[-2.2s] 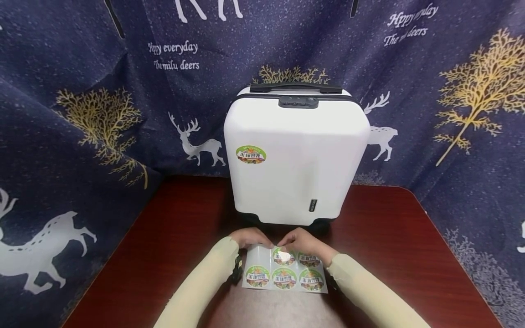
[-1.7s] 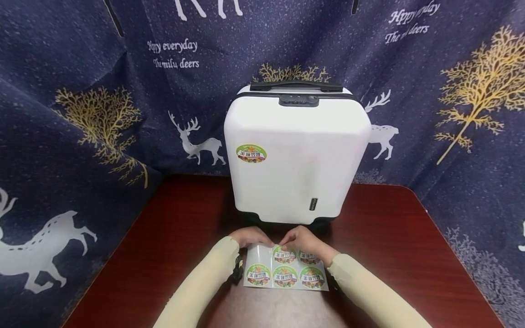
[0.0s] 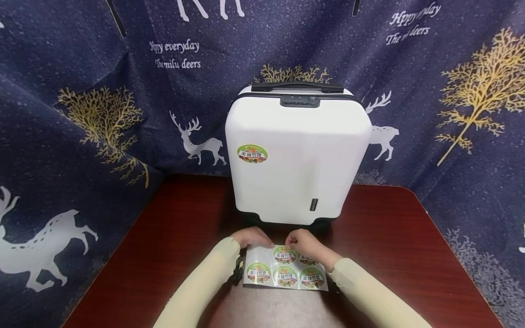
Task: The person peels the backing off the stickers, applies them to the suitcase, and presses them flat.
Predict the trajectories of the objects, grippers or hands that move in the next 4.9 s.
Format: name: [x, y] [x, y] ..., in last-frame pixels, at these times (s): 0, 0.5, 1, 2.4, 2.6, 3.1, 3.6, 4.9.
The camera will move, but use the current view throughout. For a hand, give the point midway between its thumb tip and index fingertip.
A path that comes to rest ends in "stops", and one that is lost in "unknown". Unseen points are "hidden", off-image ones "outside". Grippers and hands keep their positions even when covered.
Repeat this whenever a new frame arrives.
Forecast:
green oval sticker: [285, 255] [285, 256] [285, 256] [286, 257] [286, 257] [289, 257] [290, 252] [291, 241]
right hand: [287, 249] [286, 249] [288, 249] [288, 250] [288, 250] [291, 249] [292, 245] [294, 236]

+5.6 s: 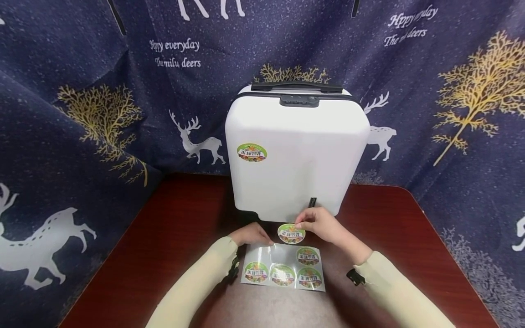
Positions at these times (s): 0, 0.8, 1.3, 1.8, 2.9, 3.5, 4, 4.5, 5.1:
green oval sticker: [291, 233] [292, 217] [290, 203] [290, 193] [294, 167] [293, 159] [289, 157] stops
right hand: [295, 226] [297, 211] [297, 196] [298, 186] [301, 159] [300, 152] [295, 148] stops

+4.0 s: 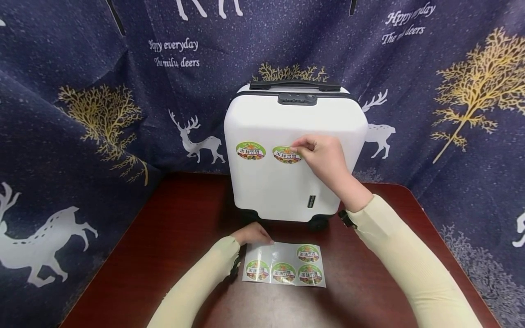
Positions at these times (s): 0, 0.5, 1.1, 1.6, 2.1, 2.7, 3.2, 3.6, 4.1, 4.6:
right hand: [293, 146] [291, 146] [291, 144] [290, 143] [291, 144] [293, 144] [294, 144] [298, 146] [299, 161] [306, 187]

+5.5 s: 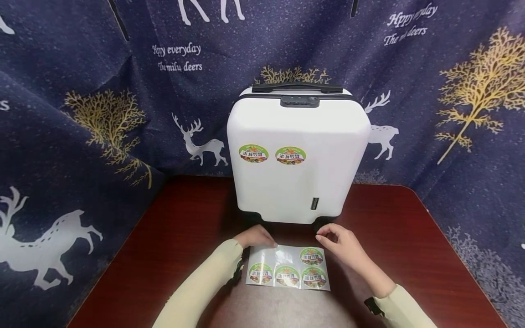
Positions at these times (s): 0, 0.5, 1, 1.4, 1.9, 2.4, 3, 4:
left hand: [274, 247] [274, 248] [274, 247] [274, 248] [275, 248] [274, 247] [279, 246] [298, 249]
right hand: [318, 237] [317, 246] [315, 247] [315, 251] stops

